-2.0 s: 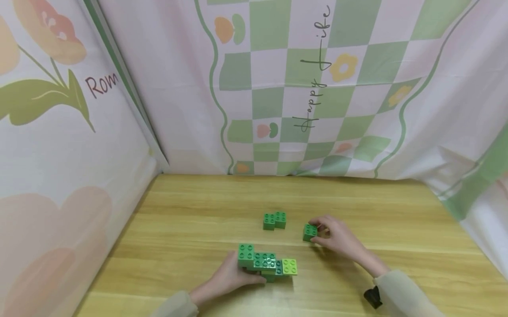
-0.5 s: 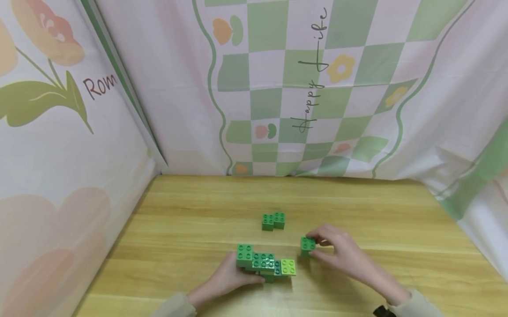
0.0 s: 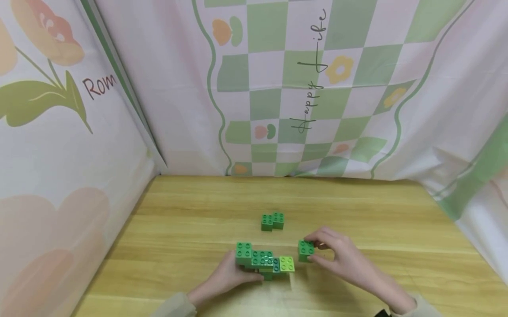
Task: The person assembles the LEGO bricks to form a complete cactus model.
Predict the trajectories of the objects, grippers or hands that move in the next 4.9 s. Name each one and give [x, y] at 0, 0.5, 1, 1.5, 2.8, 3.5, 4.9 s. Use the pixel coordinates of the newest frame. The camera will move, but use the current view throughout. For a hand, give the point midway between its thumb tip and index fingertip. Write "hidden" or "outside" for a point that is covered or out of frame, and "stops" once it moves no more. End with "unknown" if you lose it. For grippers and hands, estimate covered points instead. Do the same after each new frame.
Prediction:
green square LEGO brick: [306, 250] [301, 252] [298, 257] stops
right hand: [316, 249] [312, 252] [308, 255] [306, 257] [303, 254] stops

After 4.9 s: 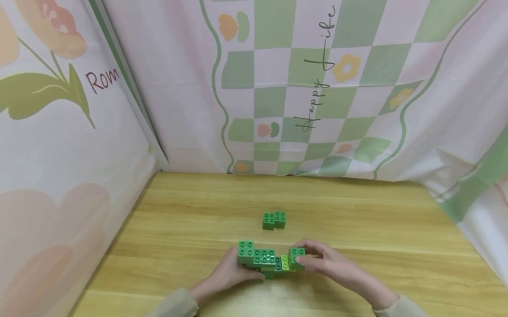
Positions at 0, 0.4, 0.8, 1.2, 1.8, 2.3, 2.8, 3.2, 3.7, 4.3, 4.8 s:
right hand: [306, 254] [307, 252] [309, 245] [309, 231] [303, 219] [298, 218] [295, 218] [294, 219] [296, 219] [298, 221] [296, 227]

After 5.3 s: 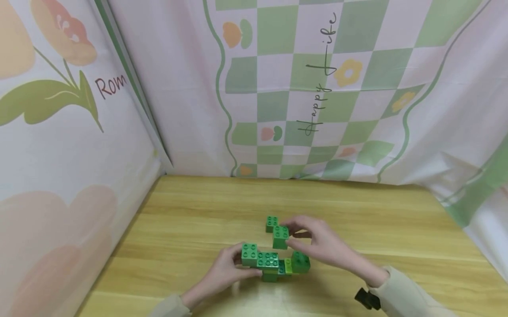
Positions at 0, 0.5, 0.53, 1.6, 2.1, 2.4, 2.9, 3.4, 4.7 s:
green square LEGO brick: [280, 237] [277, 246] [277, 246] [271, 252] [271, 255] stops
right hand: [293, 234] [291, 245] [290, 245] [284, 249] [285, 253] [285, 254] [283, 254] [283, 256] [293, 224]

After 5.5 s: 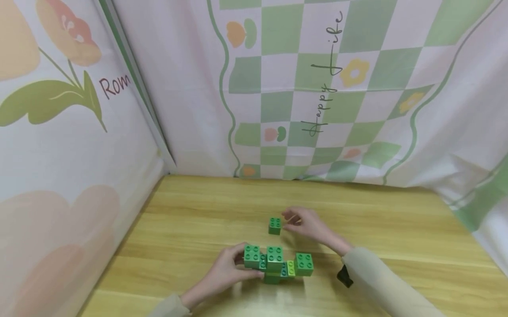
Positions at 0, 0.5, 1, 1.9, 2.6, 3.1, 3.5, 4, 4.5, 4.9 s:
green square LEGO brick: [275, 225] [274, 226] [274, 226] [278, 228] [277, 232] [280, 232] [283, 231] [281, 240] [277, 246] [275, 247]
right hand: [294, 222] [289, 224] [288, 225] [291, 228] [291, 230] [294, 229] [297, 229] [295, 237] [291, 243] [289, 245]

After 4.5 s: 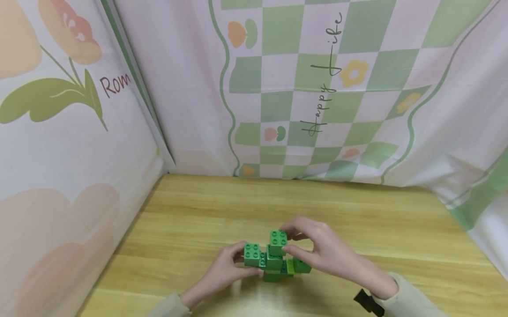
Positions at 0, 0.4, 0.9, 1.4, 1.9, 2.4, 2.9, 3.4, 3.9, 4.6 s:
right hand: [291, 241] [289, 243] [287, 246] [287, 248] [288, 249] [288, 248] [293, 245] [304, 252] [309, 263] [310, 267]

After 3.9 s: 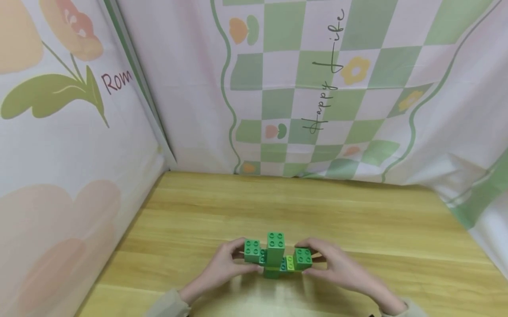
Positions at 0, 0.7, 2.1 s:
green LEGO cactus assembly: [272, 264] [272, 264] [277, 254]
green square LEGO brick: [302, 258] [302, 259] [306, 248]
green square LEGO brick: [274, 259] [274, 259] [278, 242]
green square LEGO brick: [275, 244] [275, 244] [279, 224]
left hand: [271, 258] [266, 257] [272, 242]

